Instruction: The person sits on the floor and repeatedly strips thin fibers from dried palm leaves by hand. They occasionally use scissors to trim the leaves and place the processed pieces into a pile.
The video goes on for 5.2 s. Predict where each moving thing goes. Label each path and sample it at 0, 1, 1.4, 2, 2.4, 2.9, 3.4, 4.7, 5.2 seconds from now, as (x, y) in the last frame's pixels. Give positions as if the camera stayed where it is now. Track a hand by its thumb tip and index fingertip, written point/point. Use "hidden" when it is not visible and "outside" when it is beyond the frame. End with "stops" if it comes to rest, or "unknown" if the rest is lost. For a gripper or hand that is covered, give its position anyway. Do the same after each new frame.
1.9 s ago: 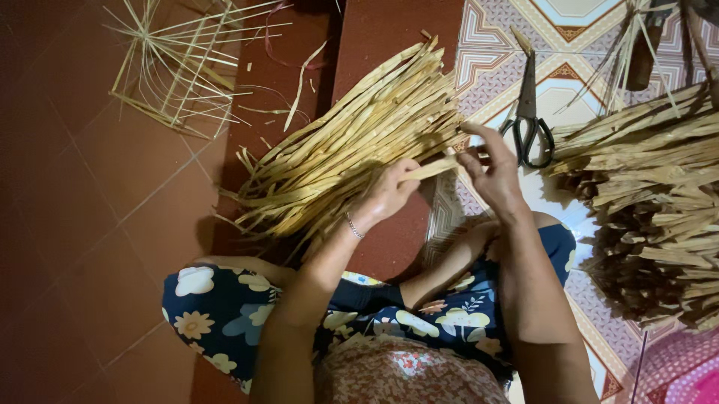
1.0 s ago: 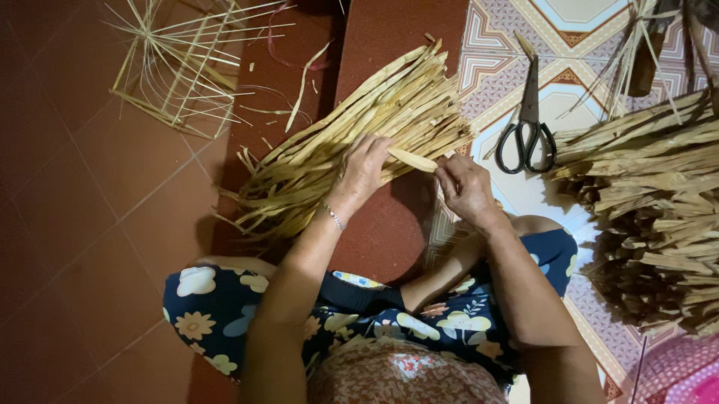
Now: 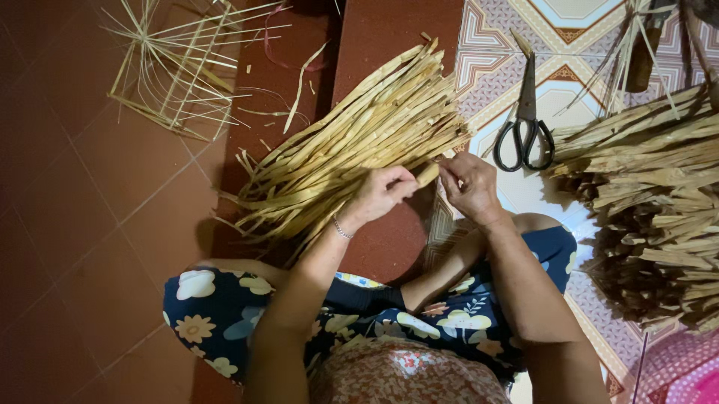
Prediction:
dried palm leaf strip: (420, 180) (429, 180) (421, 171) (388, 167) (395, 162) (676, 166) hidden hidden hidden
dried palm leaf strip: hidden hidden hidden hidden hidden hidden hidden (375, 149) (393, 158)
left hand: (411, 187)/(413, 189) (426, 183)/(427, 171) (419, 175)/(422, 173) (369, 174)/(370, 173) (363, 151)/(365, 147) (398, 169)/(398, 165) (391, 175)/(388, 163) (359, 140)/(370, 123) (385, 159)/(390, 154)
right hand: (441, 169)/(441, 164) (434, 181)/(433, 168) (430, 174)/(427, 171) (473, 153)/(481, 151) (469, 176)/(469, 171) (660, 173)/(665, 173) (637, 156)/(645, 168) (443, 179)/(439, 167) (445, 181)/(439, 175)

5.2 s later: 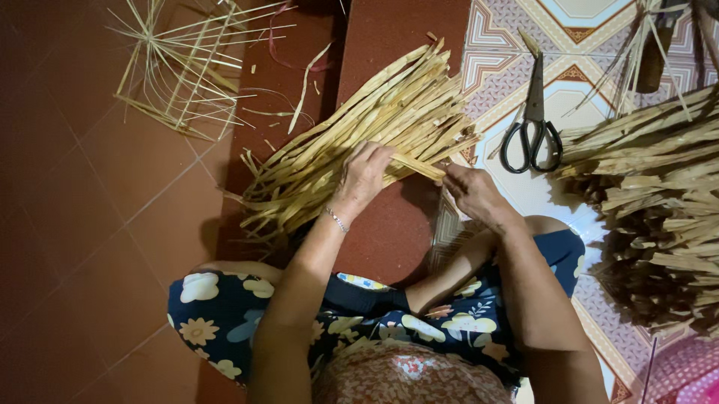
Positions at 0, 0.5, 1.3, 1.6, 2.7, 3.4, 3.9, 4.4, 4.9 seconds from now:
dried palm leaf strip: (398, 158) (400, 166) (407, 179) (404, 176) (398, 168) (409, 170) (423, 179) (424, 184) (411, 179)
left hand: (389, 159)/(394, 154) (397, 164)/(399, 159) (404, 181)/(403, 180) (398, 175)/(403, 171) (382, 166)/(386, 155) (394, 169)/(393, 165) (416, 187)/(416, 187) (425, 187)/(424, 175) (410, 177)/(414, 171)
right hand: (450, 181)/(445, 174) (445, 176)/(438, 162) (445, 172)/(444, 160) (453, 175)/(445, 161) (426, 184)/(417, 173) (429, 182)/(427, 171) (433, 179)/(431, 172) (435, 188)/(431, 178) (429, 191)/(428, 174)

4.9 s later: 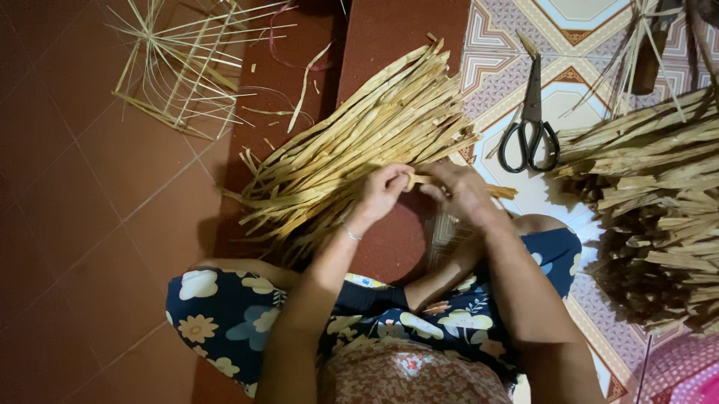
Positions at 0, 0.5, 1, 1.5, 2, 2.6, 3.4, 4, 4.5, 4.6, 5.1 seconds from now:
dried palm leaf strip: (411, 180) (386, 168) outside hidden hidden hidden hidden hidden hidden hidden hidden
dried palm leaf strip: hidden hidden hidden hidden (402, 173) (415, 173) (410, 175) (405, 175) (403, 167) (393, 169) (383, 162)
left hand: (410, 178)/(414, 171) (347, 168)/(347, 161) (364, 157)/(364, 148) (389, 187)/(390, 176) (395, 175)/(395, 172) (433, 173)/(431, 152) (456, 154)/(453, 164) (442, 163)/(437, 177) (411, 172)/(411, 154) (398, 177)/(398, 155) (378, 163)/(386, 134)
right hand: (429, 191)/(429, 174) (459, 182)/(456, 175) outside (713, 163)/outside (538, 116)/(539, 116) (480, 133)/(475, 141) (463, 142)/(459, 145) (447, 146)/(446, 141) (433, 166)/(428, 148) (436, 162)/(435, 149) (425, 173)/(420, 155)

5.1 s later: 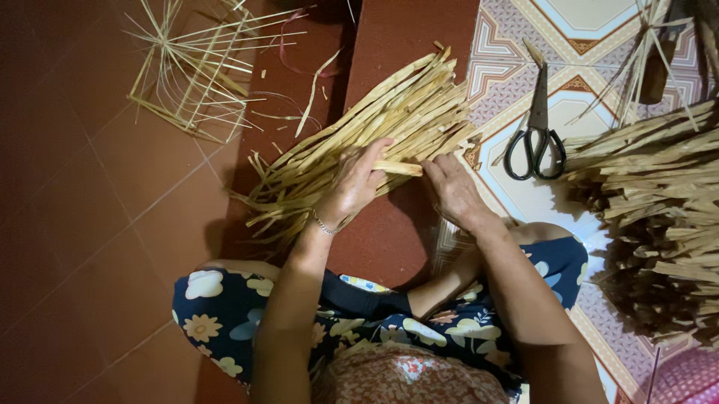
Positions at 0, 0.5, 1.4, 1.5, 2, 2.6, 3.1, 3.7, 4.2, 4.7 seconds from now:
dried palm leaf strip: (388, 166) (403, 170) (418, 173) (420, 173) (425, 179) (421, 177) (402, 176) (390, 167) (390, 161) (398, 162)
left hand: (383, 167)/(391, 138) (391, 172)/(390, 177) (410, 182)/(410, 187) (416, 185)/(412, 188) (426, 192)/(424, 163) (420, 178)/(419, 173) (408, 182)/(407, 169) (395, 176)/(394, 163) (387, 167)/(387, 153) (390, 160)/(390, 153)
right hand: (430, 177)/(425, 160) (443, 167)/(442, 168) (434, 173)/(437, 170) (434, 174)/(436, 170) (429, 180)/(430, 167) (430, 184)/(427, 172) (463, 156)/(459, 153) (446, 169)/(439, 143) (447, 170)/(446, 164) (444, 177)/(443, 170)

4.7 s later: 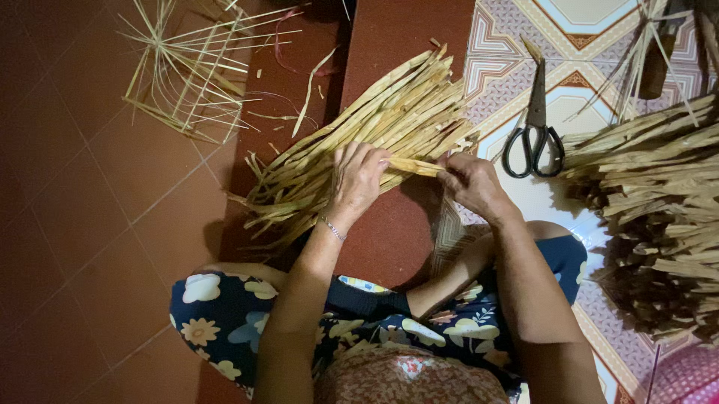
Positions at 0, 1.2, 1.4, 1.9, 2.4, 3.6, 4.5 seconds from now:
dried palm leaf strip: (395, 163) (394, 167) (395, 166) (406, 171) (408, 163) (424, 178) (414, 180)
left hand: (387, 161)/(387, 154) (386, 172)/(391, 152) (382, 167)/(386, 146) (393, 177)/(396, 179) (391, 171)/(393, 162) (417, 186)/(416, 185) (409, 178)/(411, 177)
right hand: (442, 177)/(441, 170) (431, 172)/(430, 165) (433, 170)/(433, 169) (442, 165)/(442, 160) (439, 167)/(439, 168) (435, 176)/(439, 173) (421, 186)/(428, 183)

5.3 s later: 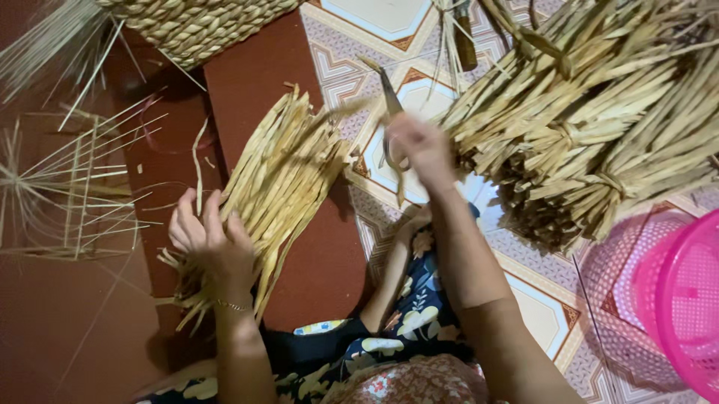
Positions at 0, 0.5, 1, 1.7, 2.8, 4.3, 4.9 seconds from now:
dried palm leaf strip: hidden hidden (285, 234) (299, 204) (279, 204) (295, 205) (304, 206)
left hand: (232, 212)/(222, 199) (302, 218)/(301, 209) (299, 228)/(291, 211) (294, 202)/(293, 199) (283, 207)/(275, 190) (279, 212)/(280, 207) (305, 218)/(304, 220)
right hand: (394, 134)/(392, 128) (527, 113)/(547, 111) (516, 89)/(515, 82) (425, 119)/(425, 115) (333, 188)/(319, 178) (322, 208)/(317, 200) (320, 205)/(323, 200)

